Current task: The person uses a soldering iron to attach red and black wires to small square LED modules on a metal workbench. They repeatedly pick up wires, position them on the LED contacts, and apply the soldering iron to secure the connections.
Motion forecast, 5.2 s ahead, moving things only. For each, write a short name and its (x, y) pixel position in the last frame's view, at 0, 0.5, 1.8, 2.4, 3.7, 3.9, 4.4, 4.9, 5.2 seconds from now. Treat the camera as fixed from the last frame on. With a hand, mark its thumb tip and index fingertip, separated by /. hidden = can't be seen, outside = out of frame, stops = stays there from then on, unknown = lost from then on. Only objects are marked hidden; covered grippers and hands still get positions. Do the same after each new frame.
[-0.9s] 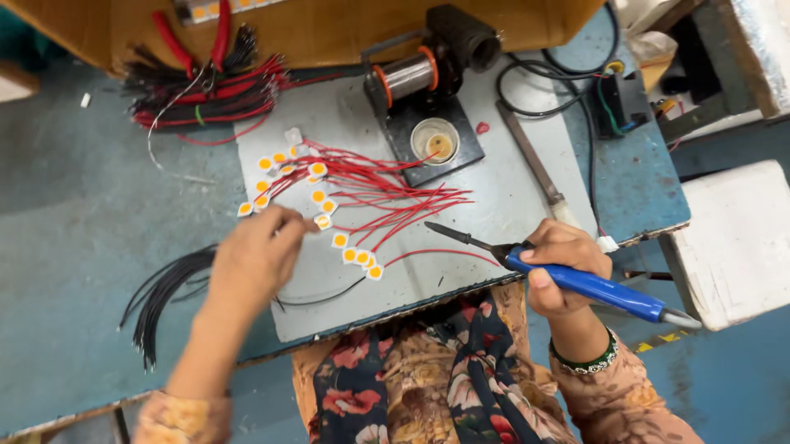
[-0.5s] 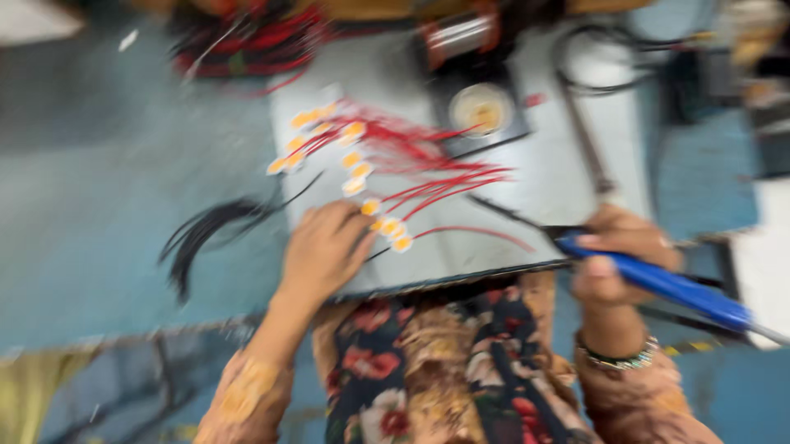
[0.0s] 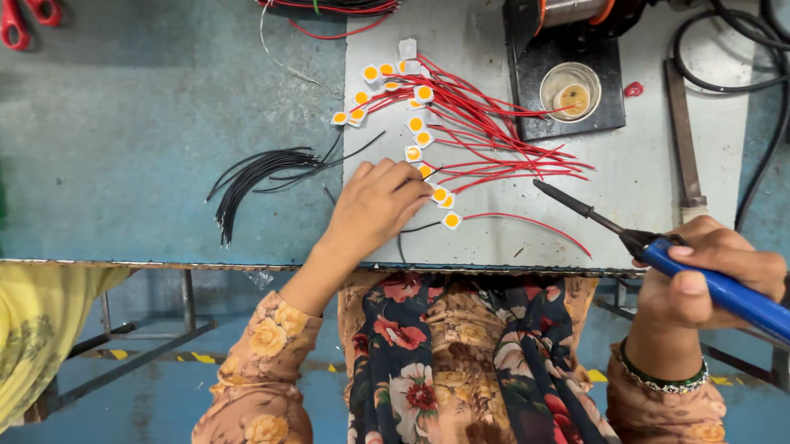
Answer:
blue soldering iron: (673, 257) (673, 257) (620, 266) (532, 256) (515, 250) (513, 250) (499, 248) (532, 244) (522, 244)
short black wire: (377, 195) (390, 206) (378, 219) (383, 216) (386, 224) stops
square LED module with red wire: (439, 194) (442, 164) (447, 173) stops
square LED module with red wire: (441, 177) (429, 156) (432, 166) stops
left hand: (425, 206)/(429, 193) (428, 176)/(421, 166) (418, 218)/(415, 213) (425, 220)/(423, 211) (429, 232)/(428, 215) stops
right hand: (696, 269)/(705, 255) (708, 271)/(711, 259) (650, 281)/(651, 264) (520, 271)/(543, 261) (506, 260)/(527, 244) (506, 261)/(526, 242) (494, 264)/(509, 239) (532, 253)/(541, 238) (524, 249)/(535, 234)

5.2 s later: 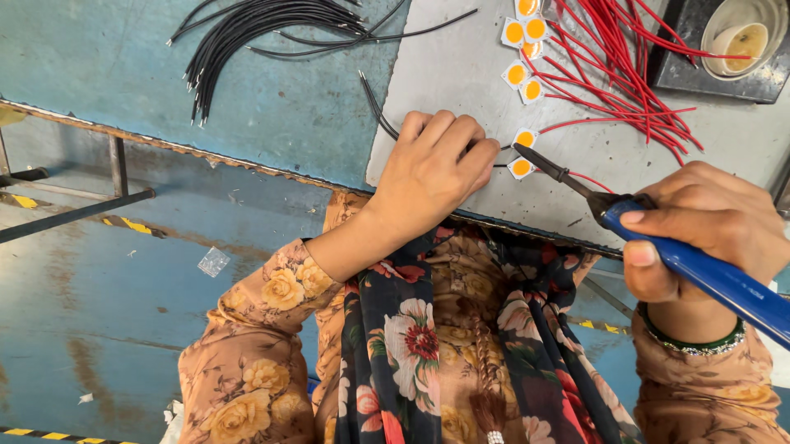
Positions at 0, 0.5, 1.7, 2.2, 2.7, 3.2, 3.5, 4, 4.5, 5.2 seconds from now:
blue soldering iron: (627, 218) (615, 213) (739, 243) (744, 238) (714, 224) (656, 203) (631, 201) (623, 201) (613, 202) (620, 202)
short black wire: (427, 147) (427, 148) (466, 158) stops
short black wire: (388, 37) (388, 37) (384, 44) (445, 99) (428, 110) (419, 113) stops
square LED module with red wire: (532, 90) (532, 90) (532, 90) (526, 93) (525, 123) stops
left hand: (486, 165)/(490, 149) (486, 164)/(490, 149) (441, 18)/(438, 7) (495, 108)/(520, 82) (479, 132)/(494, 113) (486, 132)/(485, 118) (486, 128)/(488, 115) (486, 131)/(487, 118) (476, 137)/(488, 122) (471, 135)/(487, 119)
right hand: (632, 228)/(646, 208) (615, 228)/(631, 211) (777, 281)/(751, 244) (781, 274)/(764, 248) (749, 251)/(732, 219) (667, 213)/(662, 193) (638, 214)/(644, 194) (629, 207)/(637, 193) (609, 215)/(627, 194) (619, 217)/(635, 200)

